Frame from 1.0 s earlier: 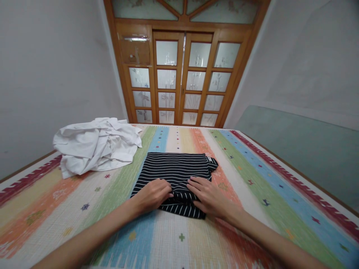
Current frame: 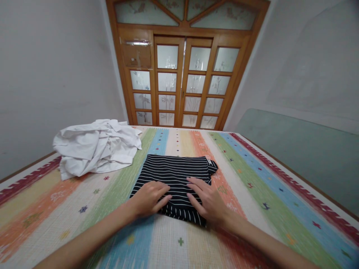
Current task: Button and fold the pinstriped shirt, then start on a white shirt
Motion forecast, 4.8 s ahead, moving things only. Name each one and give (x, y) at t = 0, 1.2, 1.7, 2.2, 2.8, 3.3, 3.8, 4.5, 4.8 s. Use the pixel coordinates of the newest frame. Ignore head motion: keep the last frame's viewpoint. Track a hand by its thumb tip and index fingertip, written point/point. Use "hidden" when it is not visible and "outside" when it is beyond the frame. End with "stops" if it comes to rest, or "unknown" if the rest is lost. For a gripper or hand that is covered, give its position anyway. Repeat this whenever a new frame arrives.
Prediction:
black pinstriped shirt: (176, 185) (180, 188) (187, 188) (188, 188) (190, 176) (189, 176) (191, 179) stops
right hand: (190, 196)/(186, 188) (189, 167)/(187, 161) (193, 171)/(195, 164) (201, 168)/(206, 161) (176, 211)/(173, 189) (197, 192)/(189, 184) (180, 168)/(184, 162) (178, 167)/(186, 160) (182, 166)/(188, 159)

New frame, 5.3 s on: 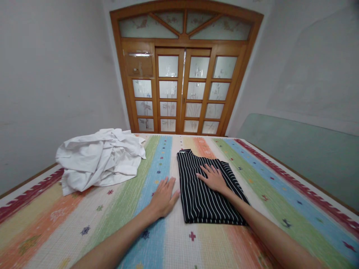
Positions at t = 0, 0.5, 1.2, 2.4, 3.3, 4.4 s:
black pinstriped shirt: (210, 188) (239, 179) (239, 177) (244, 165) stops
white shirt: (98, 157) (98, 157) (98, 157) (98, 157) (101, 158) (135, 174)
left hand: (179, 192)/(176, 180) (179, 192)/(177, 182) (178, 193)/(176, 184) (174, 191)/(174, 184) (88, 150)/(80, 150) (205, 204)/(211, 197)
right hand: (197, 175)/(201, 167) (222, 170)/(226, 165) (223, 184)/(227, 173) (237, 175)/(231, 170) (234, 176)/(230, 170) (228, 172)/(224, 165)

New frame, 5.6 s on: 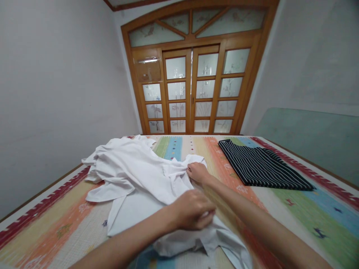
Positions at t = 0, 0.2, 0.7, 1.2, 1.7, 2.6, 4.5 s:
white shirt: (154, 187) (165, 195) (174, 200) (176, 201) (180, 192) (175, 175) (195, 191)
left hand: (209, 216)/(211, 215) (178, 178)/(180, 170) (179, 186)/(177, 176) (178, 181)/(179, 175) (187, 171)/(187, 166) (168, 181)/(171, 175) (162, 190)/(162, 197)
right hand: (189, 169)/(190, 172) (208, 162)/(210, 164) (210, 159)/(209, 154) (199, 158)/(193, 151) (196, 179)/(199, 178) (232, 168)/(237, 175) (210, 179)/(204, 174)

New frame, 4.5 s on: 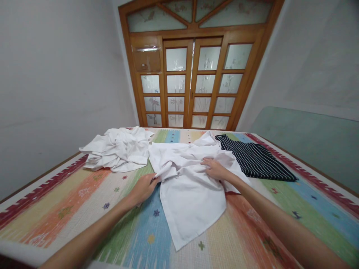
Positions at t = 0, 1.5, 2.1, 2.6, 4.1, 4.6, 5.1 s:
white shirt: (191, 179) (223, 184) (223, 189) (202, 188) (203, 186) (201, 186) (203, 185)
left hand: (161, 178)/(160, 185) (180, 160)/(182, 158) (205, 164)/(208, 165) (182, 163)/(183, 164) (174, 167)/(177, 163) (177, 172)/(179, 163) (175, 171)/(176, 168)
right hand: (205, 169)/(200, 166) (236, 140)/(241, 140) (227, 172)/(227, 167) (191, 169)/(190, 162) (227, 161)/(221, 160) (192, 165)/(186, 160) (218, 148)/(216, 148)

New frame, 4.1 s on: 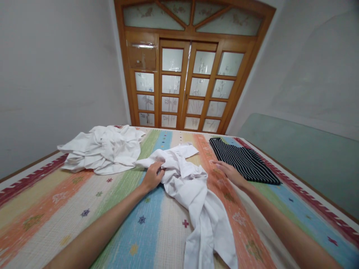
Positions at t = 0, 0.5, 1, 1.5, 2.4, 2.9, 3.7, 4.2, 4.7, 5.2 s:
white shirt: (192, 190) (189, 190) (192, 189) (193, 185) (189, 187) (183, 176) (179, 164) (177, 169) (181, 168) (182, 167)
left hand: (163, 170)/(167, 166) (166, 175)/(169, 166) (164, 174)/(165, 171) (160, 164)/(159, 153) (151, 154)/(148, 155) (144, 139)/(141, 141) (153, 152)/(148, 149) (146, 147)/(146, 149) (158, 147)/(156, 143) (149, 155)/(146, 162)
right hand: (216, 165)/(211, 163) (182, 168)/(176, 162) (208, 152)/(206, 152) (220, 154)/(221, 149) (207, 178)/(200, 173) (210, 150)/(212, 153) (224, 127)/(227, 132) (219, 152)/(222, 155) (178, 149)/(177, 147) (175, 151)/(179, 148)

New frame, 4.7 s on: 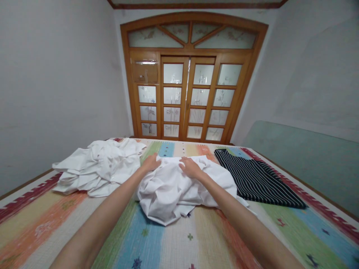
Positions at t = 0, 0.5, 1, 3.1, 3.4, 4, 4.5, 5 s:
white shirt: (185, 185) (186, 185) (185, 184) (185, 180) (184, 181) (180, 189) (204, 231) (190, 221)
left hand: (160, 161)/(157, 156) (149, 173)/(146, 180) (141, 180)/(144, 179) (153, 183)/(153, 177) (158, 187)/(157, 187) (154, 168)/(145, 179) (155, 213)/(169, 204) (181, 235)/(192, 218)
right hand: (180, 164)/(180, 161) (178, 166)/(182, 161) (179, 165)/(182, 161) (272, 165)/(272, 164) (240, 166)/(238, 163) (224, 201)/(234, 208) (299, 244)/(290, 229) (227, 208)/(222, 191)

